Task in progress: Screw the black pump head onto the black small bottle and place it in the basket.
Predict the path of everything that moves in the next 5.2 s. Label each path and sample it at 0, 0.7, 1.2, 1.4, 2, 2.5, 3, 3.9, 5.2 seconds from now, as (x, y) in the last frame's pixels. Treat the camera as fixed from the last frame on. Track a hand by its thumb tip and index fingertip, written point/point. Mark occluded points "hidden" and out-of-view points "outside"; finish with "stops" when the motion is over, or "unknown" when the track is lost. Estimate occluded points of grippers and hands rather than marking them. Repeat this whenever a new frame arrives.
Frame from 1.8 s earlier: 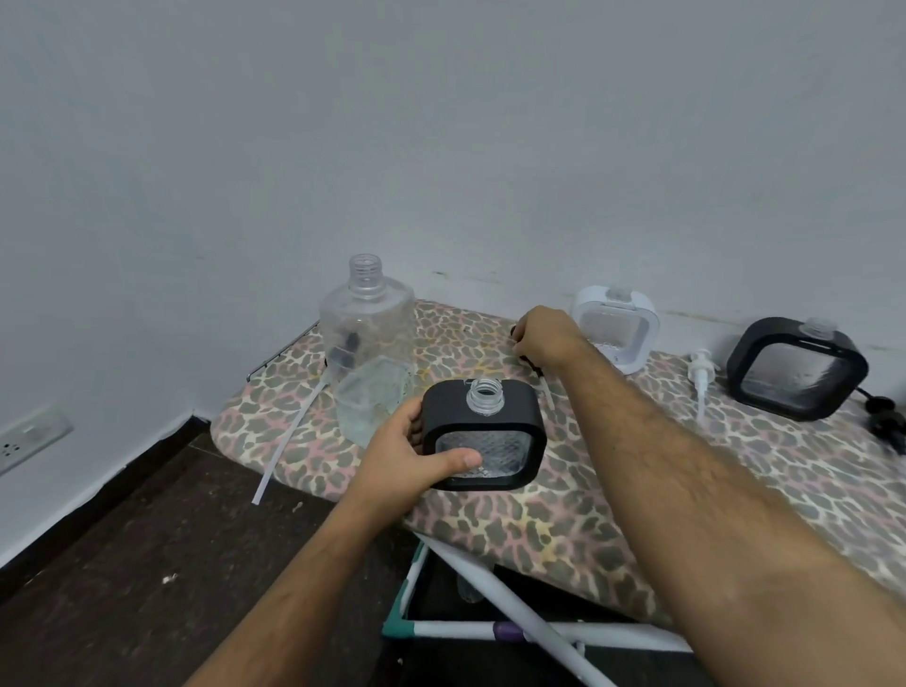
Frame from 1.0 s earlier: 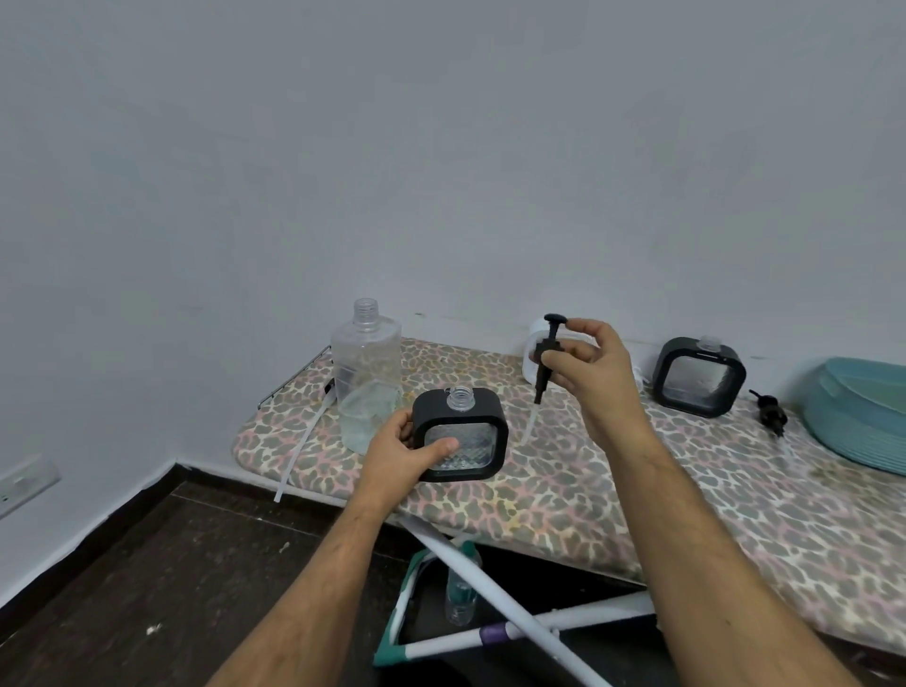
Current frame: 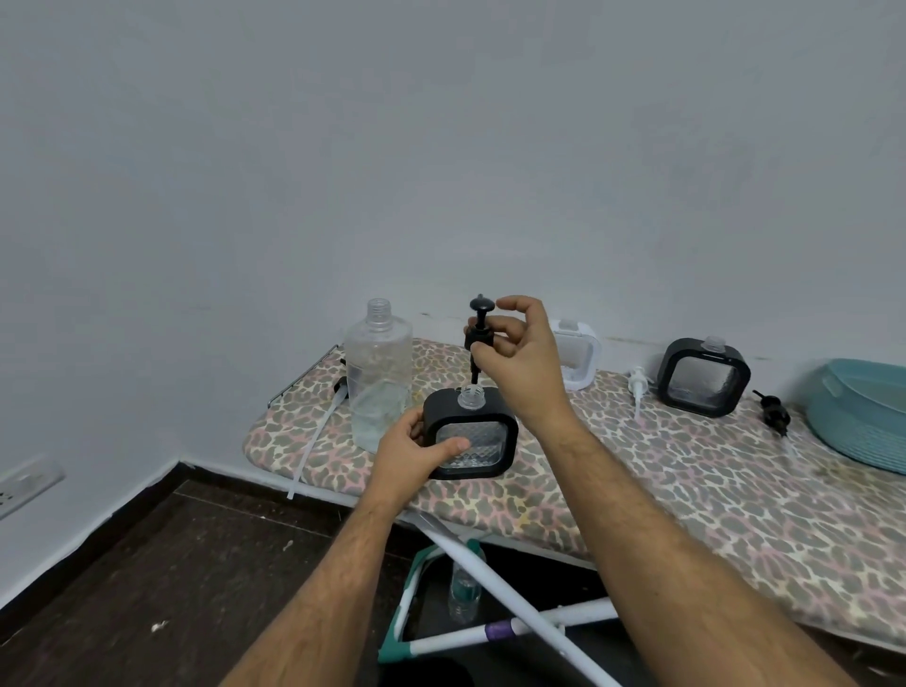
black pump head: (480, 333) (482, 373) (481, 377) stops
left hand: (468, 444)/(447, 410) (455, 428)/(438, 409) (455, 432)/(441, 412) (456, 428)/(441, 413) (441, 421)/(441, 412) stops
right hand: (477, 347)/(495, 306) (475, 395)/(492, 338) (464, 397)/(501, 328) (485, 389)/(506, 319) (478, 394)/(502, 318) (469, 395)/(491, 326) (476, 390)/(485, 326) (480, 397)/(489, 327) (474, 408)/(483, 335)

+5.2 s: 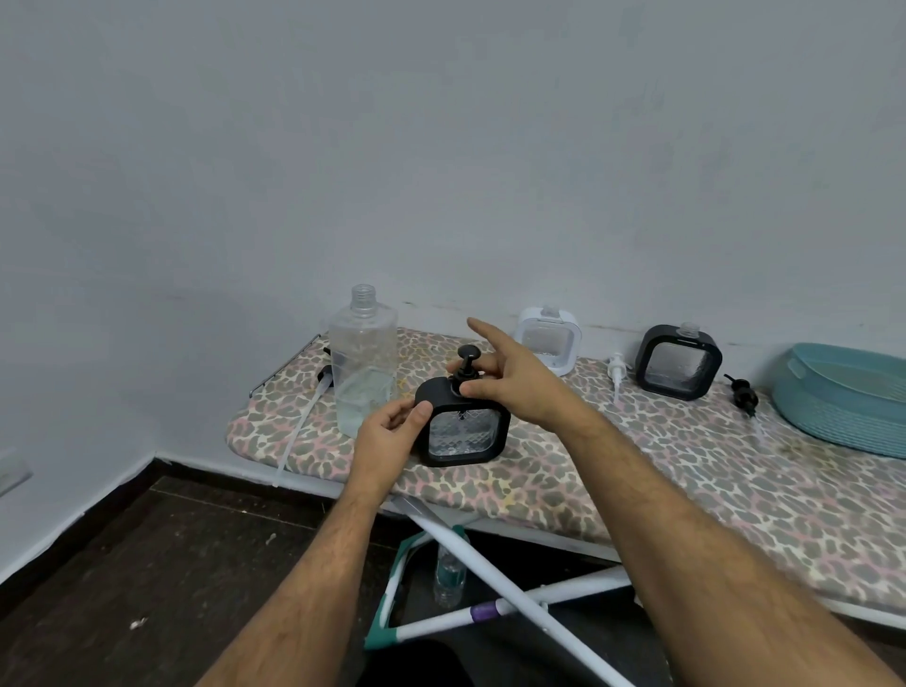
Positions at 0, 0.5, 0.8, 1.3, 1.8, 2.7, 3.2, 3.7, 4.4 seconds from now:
black square small bottle: (462, 424) (460, 426) (458, 426) (462, 422) (507, 415) (788, 377) (898, 345) outside outside
black pump head: (467, 367) (464, 364) (465, 363) (465, 369) (515, 357) (817, 310) outside outside outside
left hand: (426, 405)/(428, 402) (429, 407)/(428, 403) (429, 404)/(426, 404) (438, 407)/(420, 390) (481, 412)/(471, 380) (757, 355)/(753, 336) (861, 318)/(861, 314) outside outside
right hand: (459, 393)/(468, 321) (455, 391)/(466, 347) (451, 386)/(471, 339) (491, 419)/(487, 371) (543, 418)/(536, 376) (835, 385)/(838, 349) outside outside (905, 401)/outside

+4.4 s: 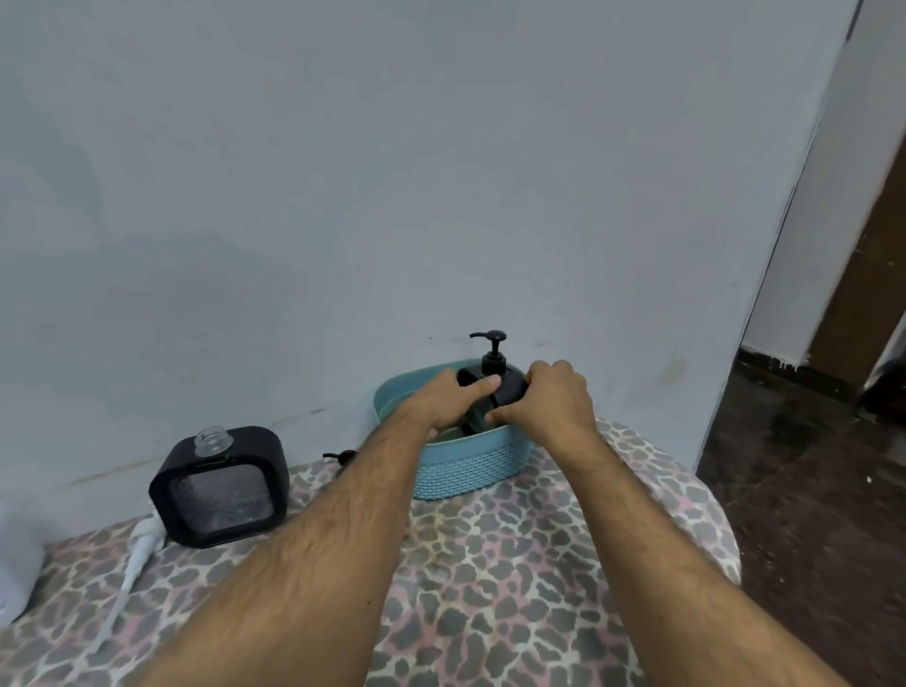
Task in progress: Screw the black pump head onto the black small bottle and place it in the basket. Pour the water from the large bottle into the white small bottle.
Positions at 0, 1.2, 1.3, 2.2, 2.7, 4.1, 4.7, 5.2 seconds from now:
black square small bottle: (493, 394) (486, 404) (482, 405) (466, 422) stops
black pump head: (493, 351) (489, 360) (490, 362) (482, 368) stops
white square small bottle: (17, 567) (17, 567) (17, 567) (17, 567) (17, 567) outside outside outside
left hand: (497, 378)/(496, 392) (460, 392)/(434, 360) (435, 418)/(408, 379) outside outside outside outside unknown
right hand: (482, 417)/(524, 389) (522, 377)/(524, 372) (501, 385)/(507, 384) outside outside outside outside outside

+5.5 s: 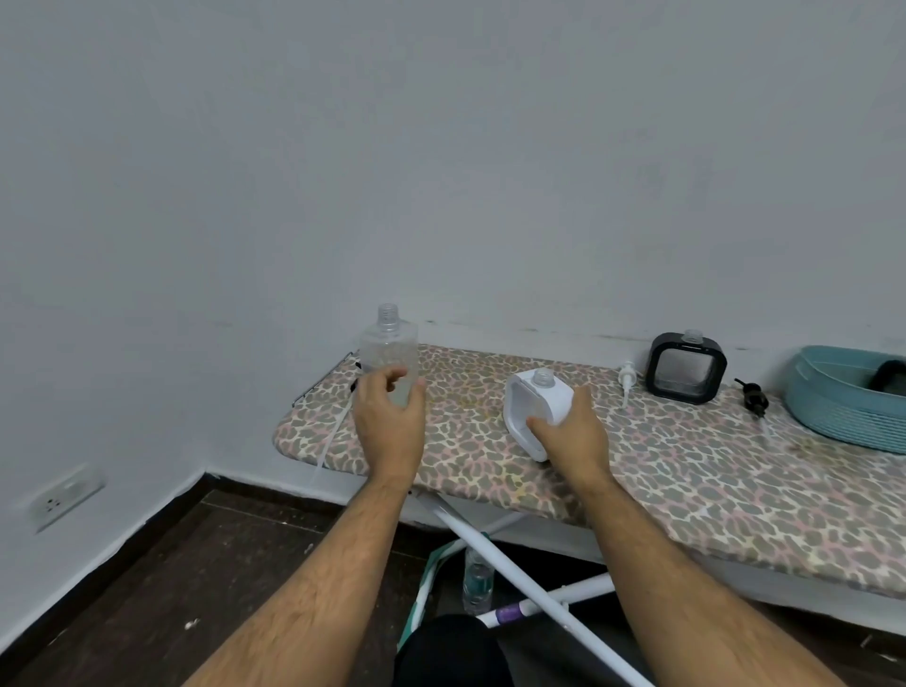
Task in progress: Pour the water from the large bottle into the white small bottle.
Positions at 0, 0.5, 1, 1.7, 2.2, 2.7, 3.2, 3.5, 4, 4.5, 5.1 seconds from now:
white square small bottle: (537, 414) (533, 413) (549, 414) (561, 415) stops
large clear plastic bottle: (388, 361) (390, 365) (418, 356) (486, 377) (493, 374) (498, 371) (496, 368) stops
left hand: (422, 377)/(407, 368) (420, 385)/(375, 365) (432, 382)/(401, 359) (474, 402)/(471, 357) (473, 408)/(486, 357) (474, 404)/(495, 354) (467, 400)/(493, 353) (463, 395)/(494, 350) stops
right hand: (534, 419)/(564, 400) (528, 420)/(564, 396) (545, 421)/(587, 382) (558, 424)/(593, 387) stops

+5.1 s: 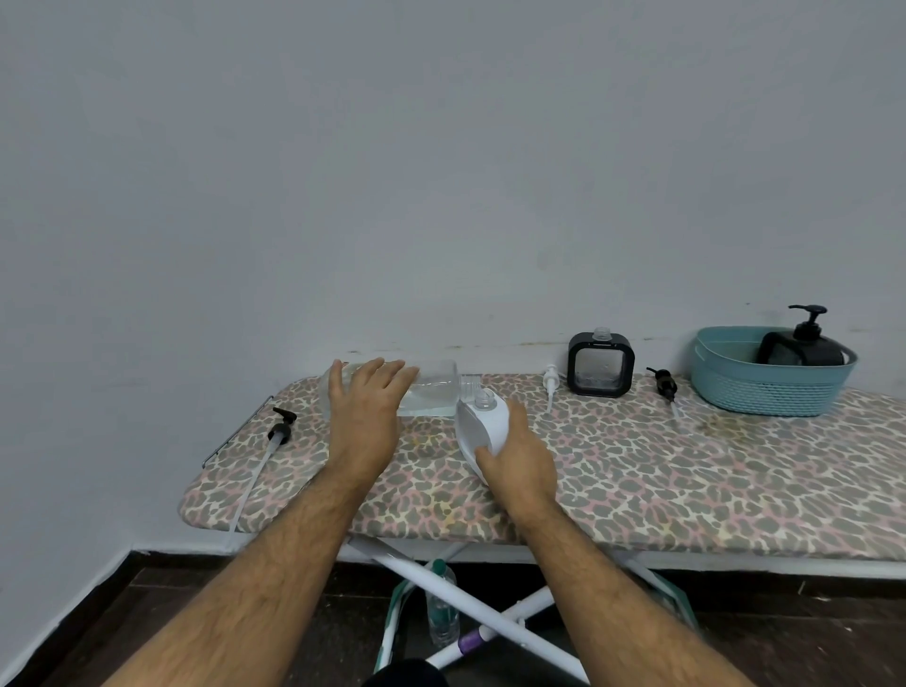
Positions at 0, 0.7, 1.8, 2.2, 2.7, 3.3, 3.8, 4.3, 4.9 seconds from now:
large clear plastic bottle: (412, 388) (412, 389) (412, 388) (412, 388) (412, 386) (413, 386) (413, 385) (412, 392) (381, 395)
left hand: (382, 424)/(408, 373) (381, 423)/(408, 374) (372, 420)/(408, 373) (374, 417)/(408, 373) (374, 418)/(408, 372) (374, 417)/(408, 371) (376, 413)/(410, 369) (385, 428)/(406, 375) (389, 411)/(367, 381)

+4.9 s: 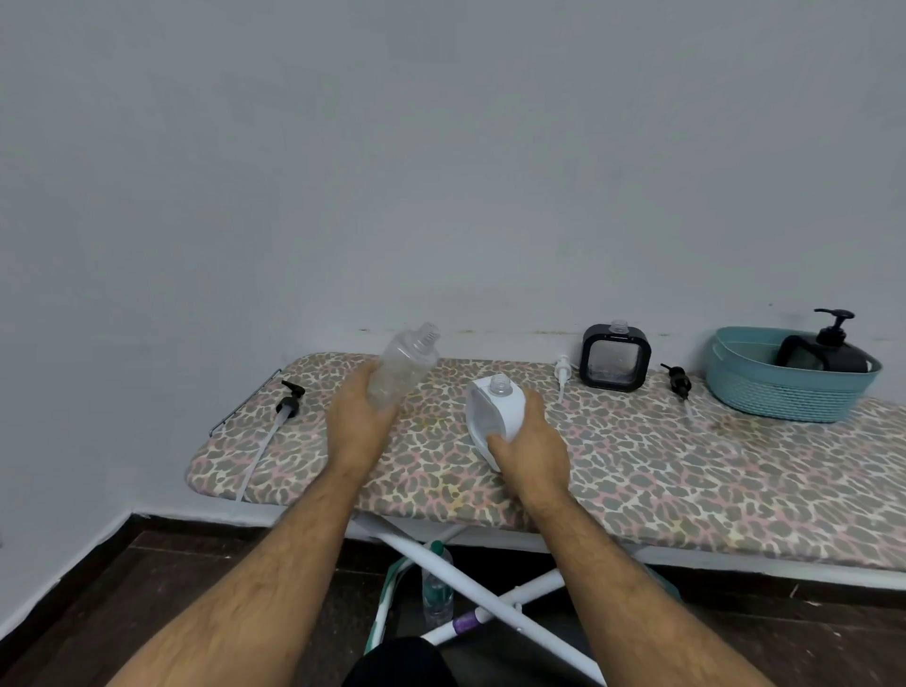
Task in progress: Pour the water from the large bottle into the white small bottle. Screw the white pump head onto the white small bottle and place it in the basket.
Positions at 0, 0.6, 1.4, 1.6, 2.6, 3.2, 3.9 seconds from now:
large clear plastic bottle: (395, 374) (319, 383) stops
left hand: (402, 391)/(381, 359) (335, 398)/(308, 370) (416, 422)/(408, 393) (466, 436)/(438, 387) (481, 428)/(463, 393) (481, 430)/(461, 395) (481, 423)/(466, 388)
right hand: (489, 421)/(527, 390) (491, 426)/(526, 389) (512, 451)/(526, 375) (519, 453)/(523, 372) (560, 361)/(559, 349) (565, 367)/(562, 368) (536, 364)/(543, 357)

